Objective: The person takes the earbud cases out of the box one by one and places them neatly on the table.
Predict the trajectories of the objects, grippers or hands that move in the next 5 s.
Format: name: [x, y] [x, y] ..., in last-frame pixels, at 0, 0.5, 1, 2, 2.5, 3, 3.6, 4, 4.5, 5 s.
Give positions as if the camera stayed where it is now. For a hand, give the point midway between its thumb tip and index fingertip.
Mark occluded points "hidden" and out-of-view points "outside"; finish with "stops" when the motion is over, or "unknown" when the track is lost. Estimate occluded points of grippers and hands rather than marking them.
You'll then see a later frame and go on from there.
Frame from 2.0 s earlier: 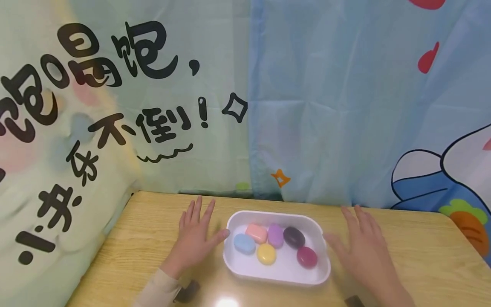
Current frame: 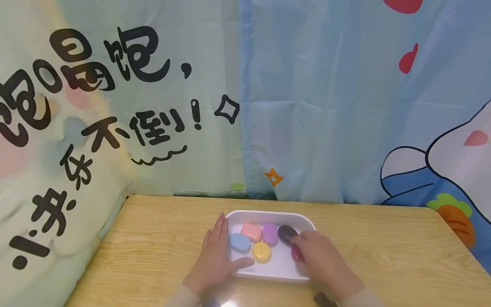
magenta earbud case: [297, 253] [297, 254] [296, 256] [297, 241] [307, 232] [319, 224] [329, 222] [332, 225] [330, 230] [331, 234]
right hand: [307, 245] [311, 249] [310, 251] [305, 236] [315, 228] [326, 220] [336, 215] [340, 218] [339, 223] [339, 227]

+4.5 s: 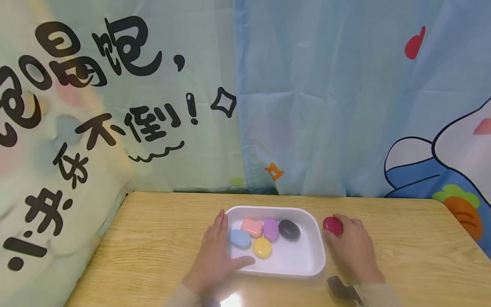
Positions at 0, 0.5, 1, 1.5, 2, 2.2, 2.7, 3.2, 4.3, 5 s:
right hand: [341, 217] [342, 221] [343, 221] [342, 217] [333, 211] [324, 212] [311, 217] [301, 219] [296, 223] [297, 226]

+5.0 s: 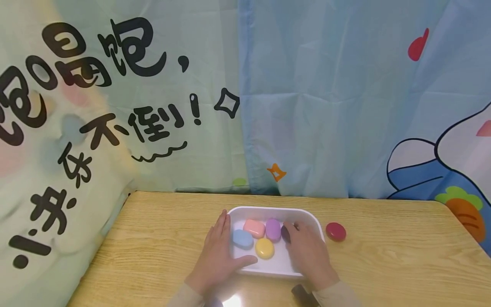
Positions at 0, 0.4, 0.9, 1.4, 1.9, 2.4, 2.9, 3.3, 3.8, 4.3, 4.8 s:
black earbud case: [286, 233] [287, 236] [287, 234] [288, 231] [295, 227] [312, 224] [325, 226] [335, 230] [350, 231] [355, 233] [353, 235]
right hand: [299, 226] [300, 227] [300, 229] [299, 223] [304, 221] [320, 216] [333, 218] [340, 218] [353, 224] [359, 225] [357, 226]

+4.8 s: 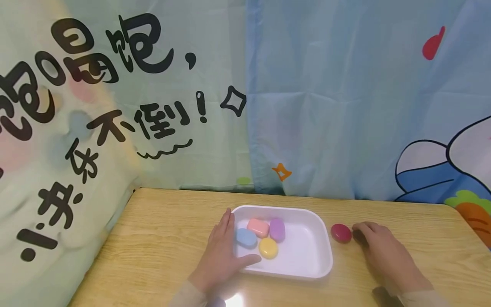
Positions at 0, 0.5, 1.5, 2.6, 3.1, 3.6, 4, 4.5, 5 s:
right hand: [363, 228] [363, 228] [367, 226] [327, 228] [306, 232] [293, 236] [285, 238] [283, 237] [281, 238]

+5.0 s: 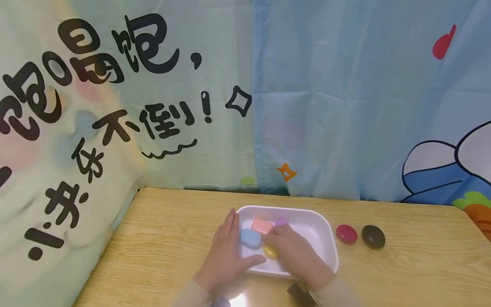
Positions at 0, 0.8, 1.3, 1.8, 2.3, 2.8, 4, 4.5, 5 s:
yellow earbud case: [270, 251] [270, 252] [270, 253] [271, 248] [277, 244] [285, 236] [320, 236] [334, 239] [342, 242]
right hand: [286, 239] [288, 242] [286, 245] [284, 235] [290, 234] [296, 231] [328, 231] [342, 232] [349, 234]

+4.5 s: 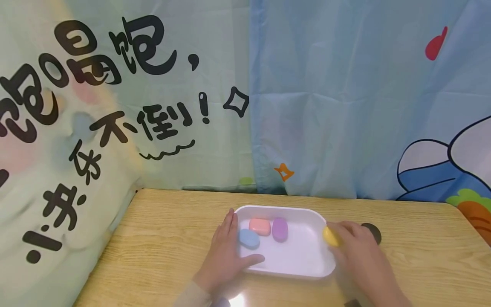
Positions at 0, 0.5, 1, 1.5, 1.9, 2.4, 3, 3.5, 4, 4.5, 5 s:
yellow earbud case: [331, 237] [339, 240] [343, 246] [344, 250] [343, 254] [343, 257] [345, 252] stops
right hand: [340, 230] [346, 232] [351, 238] [348, 241] [349, 246] [349, 249] [350, 245] [344, 235] [330, 229] [299, 229] [279, 229]

